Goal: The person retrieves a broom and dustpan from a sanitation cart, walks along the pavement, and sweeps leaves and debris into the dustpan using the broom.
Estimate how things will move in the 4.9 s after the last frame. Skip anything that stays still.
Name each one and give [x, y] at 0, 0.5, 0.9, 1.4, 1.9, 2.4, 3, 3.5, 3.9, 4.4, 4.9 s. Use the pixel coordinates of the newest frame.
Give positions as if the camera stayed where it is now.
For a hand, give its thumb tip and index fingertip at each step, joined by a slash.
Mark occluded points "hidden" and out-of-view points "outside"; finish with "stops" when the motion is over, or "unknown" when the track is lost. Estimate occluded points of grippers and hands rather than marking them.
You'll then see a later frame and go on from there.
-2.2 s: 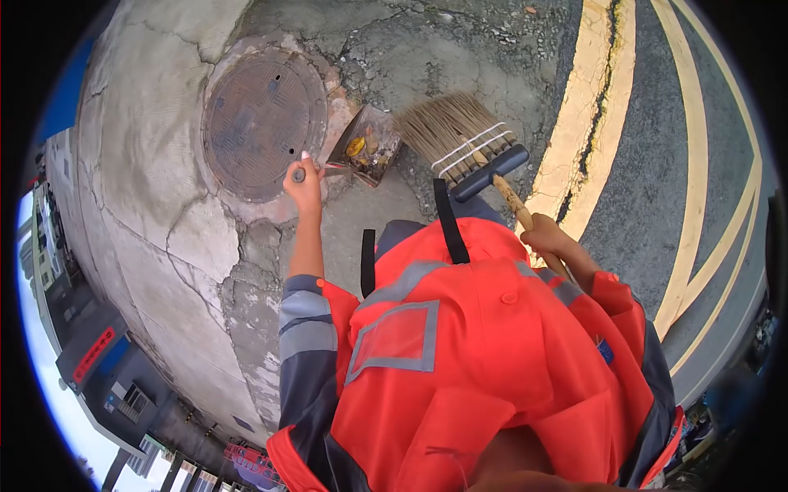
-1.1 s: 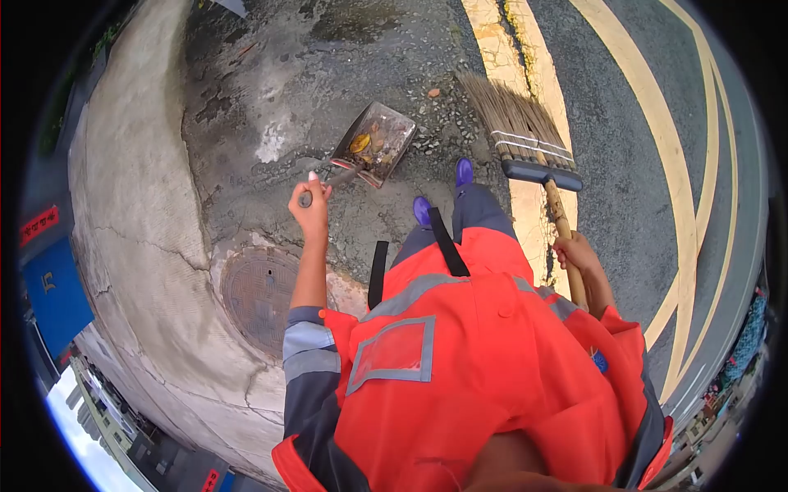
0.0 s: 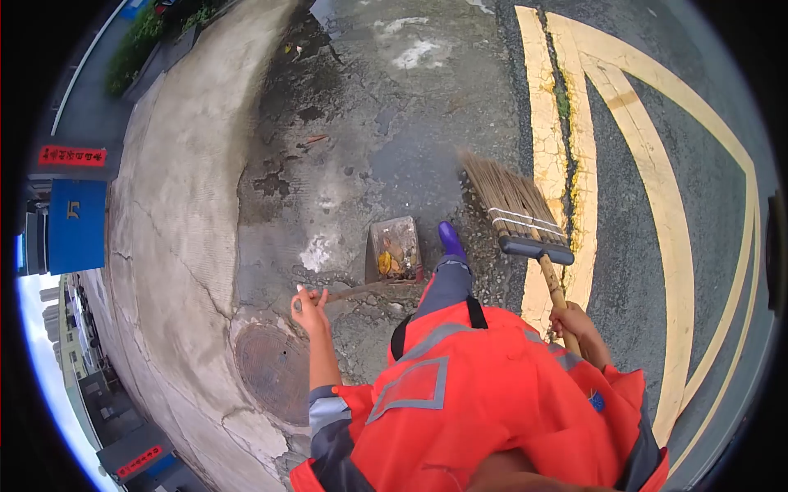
straw broom with wooden handle: [534, 244] [479, 118] [387, 53] [319, 60] [308, 75] [275, 52] [260, 16] [247, 18] [224, 23] [219, 16] [214, 21]
long-handled metal dustpan: [394, 252] [319, 168] [296, 127] [277, 132] [255, 151] [236, 122] [214, 84] [211, 73] [205, 62] [193, 50] [191, 46]
left hand: [299, 288]/[307, 298] [257, 207]/[266, 214] [248, 171]/[256, 174] [249, 162]/[258, 163] [246, 171]/[255, 171] [207, 165]/[215, 163] [166, 122]/[172, 122] [161, 106]/[165, 108] [157, 91]/[161, 92] [158, 71]/[161, 71] [164, 64]/[166, 65]
right hand: [553, 316]/[555, 318] [522, 163]/[525, 166] [431, 60]/[435, 61] [356, 44]/[358, 43] [332, 28]/[335, 27] [300, 31]/[303, 29] [270, 13]/[273, 11] [254, 16]/[255, 15] [228, 22]/[231, 19] [223, 12]/[226, 9] [217, 17]/[219, 14]

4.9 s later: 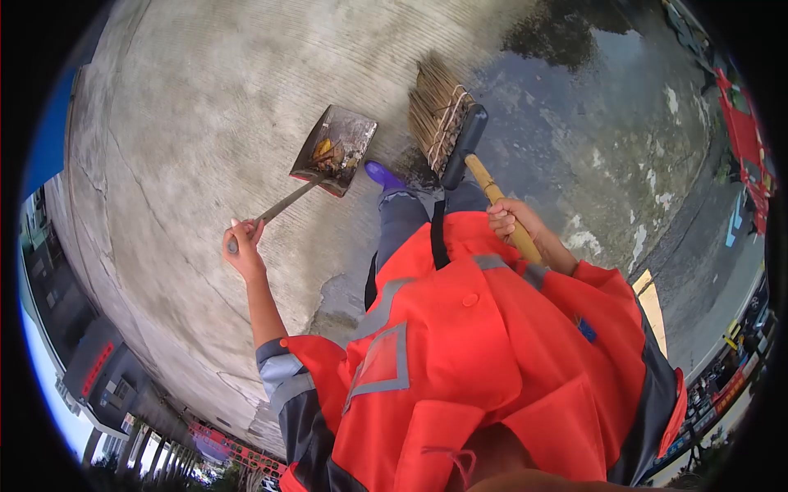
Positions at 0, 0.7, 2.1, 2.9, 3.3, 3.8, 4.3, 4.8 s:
straw broom with wooden handle: [461, 144] [465, 171] [430, 179] [401, 173] [414, 184] [426, 176] [381, 177] [418, 45]
long-handled metal dustpan: [335, 149] [290, 143] [289, 159] [266, 197] [262, 198] [259, 214] [252, 215] [252, 74]
yellow-green leaf: [471, 121] [471, 121] [471, 121] [278, 155] hidden hidden hidden hidden
left hand: [234, 223]/[248, 233] [247, 181]/[254, 190] [250, 184]/[261, 193] [251, 232]/[261, 240] [233, 248]/[244, 253] [246, 263]/[257, 270] [207, 281]/[218, 286] [150, 149]/[161, 157]
right hand: [494, 207]/[508, 211] [511, 260]/[512, 263] [506, 233]/[512, 223] [476, 222]/[483, 208] [496, 237]/[503, 221] [496, 219]/[506, 209] [462, 221]/[474, 207] [465, 131]/[471, 132]

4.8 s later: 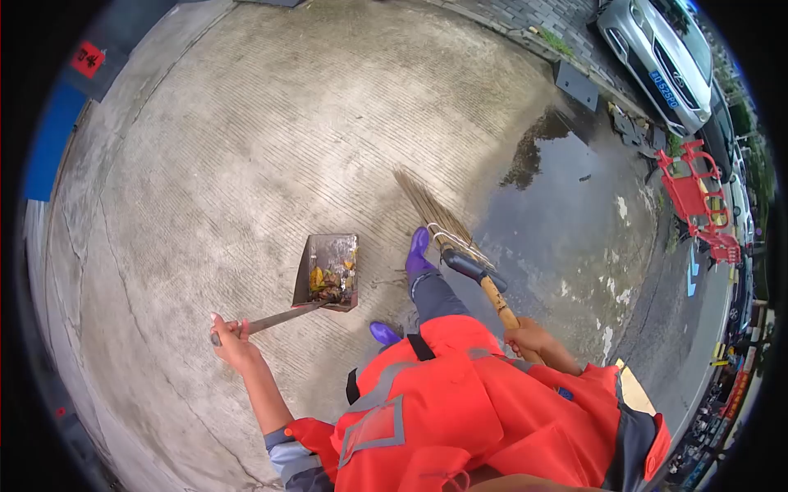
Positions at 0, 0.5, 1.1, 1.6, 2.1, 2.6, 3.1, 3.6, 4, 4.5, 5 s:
straw broom with wooden handle: [469, 264] [504, 152] [506, 46] [531, 21] [539, 18] [537, 4] [535, 8] [520, 8] [512, 13] [513, 25] [506, 17]
long-handled metal dustpan: [329, 271] [368, 93] [404, 21] [450, 4] [455, 8] [454, 14] [451, 11] [446, 5] outside outside [440, 4]
left hand: [213, 317]/[227, 330] [234, 97]/[244, 110] outside/[347, 2] outside outside [428, 1]/[427, 7] outside/[426, 3] outside/[426, 1] outside/[432, 0] [444, 1]/[445, 5] [441, 11]/[444, 17]
right hand: [505, 337]/[508, 336] [532, 211]/[534, 214] [528, 72]/[531, 76] [544, 39]/[545, 41] [553, 31]/[554, 33] [553, 19]/[554, 21] [559, 21]/[560, 24] [542, 22]/[543, 24] [551, 22]/[552, 24] [553, 33]/[554, 35] [549, 18]/[549, 20]

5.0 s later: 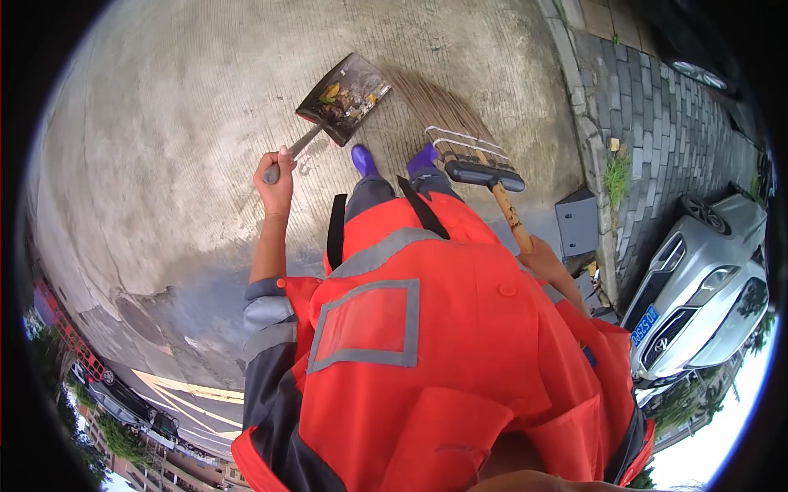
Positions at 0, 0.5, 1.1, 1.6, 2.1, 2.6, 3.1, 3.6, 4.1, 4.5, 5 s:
straw broom with wooden handle: [481, 172] [476, 153] [471, 183] [397, 202] [359, 139] [316, 138] outside outside hidden hidden hidden
long-handled metal dustpan: [343, 98] [338, 103] [301, 131] [266, 176] [232, 186] [227, 154] [183, 103] outside hidden hidden hidden
left hand: [288, 149]/[291, 159] [313, 103]/[313, 118] [236, 176]/[244, 186] [237, 208]/[243, 216] [208, 252]/[218, 255] [179, 236]/[189, 237] [127, 210]/[138, 209] [101, 53]/[107, 57] unknown
right hand: [519, 256]/[525, 250] [509, 229]/[514, 226] [503, 269]/[506, 266] [450, 267]/[461, 263] [422, 213]/[431, 198] [386, 181]/[401, 165] outside/[352, 1] outside unknown

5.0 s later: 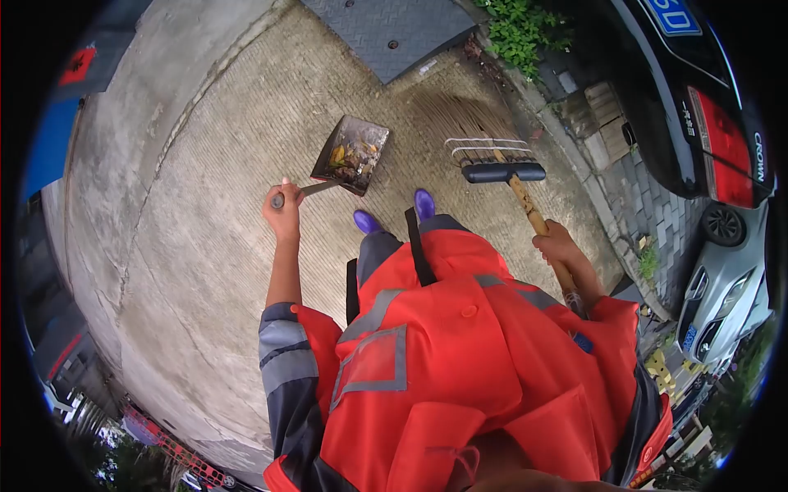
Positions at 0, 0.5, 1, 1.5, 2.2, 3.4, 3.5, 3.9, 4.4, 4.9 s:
straw broom with wooden handle: [501, 169] [495, 129] [475, 193] [460, 191] [438, 177] [543, 210] [531, 201] [534, 157] [524, 159] [511, 132]
long-handled metal dustpan: [351, 154] [341, 149] [342, 150] [339, 162] [334, 171] [365, 159] [367, 158] [359, 154] [357, 153] [353, 148]
left hand: [286, 182]/[294, 192] [300, 167]/[302, 180] [299, 162]/[301, 174] [300, 159]/[304, 175] [309, 157]/[309, 171] [302, 163]/[305, 178] [301, 162]/[305, 177] [297, 170]/[300, 184] stops
right hand: [537, 239]/[542, 236] [515, 190]/[523, 186] [519, 268]/[524, 261] [502, 257]/[509, 249] [488, 232]/[495, 223] [545, 261]/[547, 265] [540, 262]/[542, 264] [550, 219]/[552, 219] [550, 227]/[552, 229] [541, 191]/[544, 191]

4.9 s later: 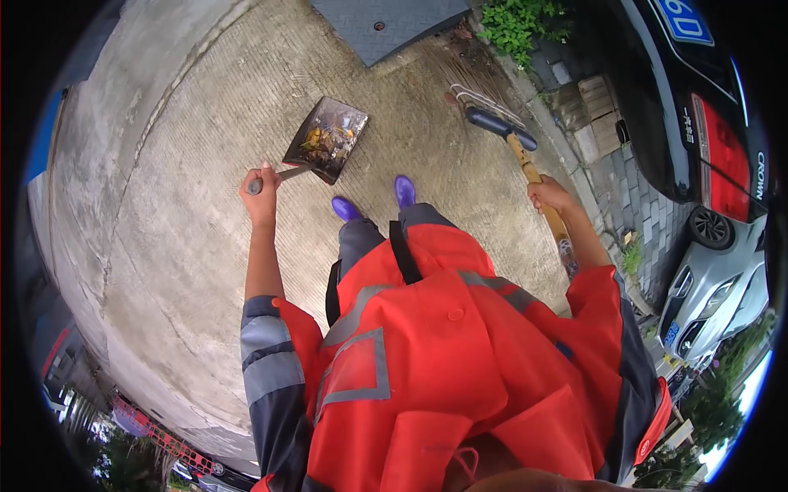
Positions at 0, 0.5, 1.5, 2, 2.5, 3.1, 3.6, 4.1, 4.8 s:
straw broom with wooden handle: [499, 124] [507, 107] [494, 118] [486, 106] [497, 92] [493, 86] [499, 107] [484, 116] [482, 125]
long-handled metal dustpan: [326, 139] [319, 145] [313, 144] [308, 143] [306, 143] [304, 146] [309, 145] stops
left hand: [267, 163]/[272, 177] [277, 175]/[280, 189] [271, 172]/[273, 185] [269, 169]/[274, 184] [271, 171]/[275, 186] [269, 179]/[274, 194] [270, 179]/[274, 190] [269, 180]/[273, 192] [272, 173]/[276, 186]
right hand: [527, 188]/[531, 189] [529, 162]/[531, 164] [527, 183]/[529, 186] [520, 161]/[523, 164] [526, 152]/[530, 156] [521, 146]/[525, 149] [530, 172]/[532, 175] [523, 185]/[526, 189] [518, 187]/[520, 188]

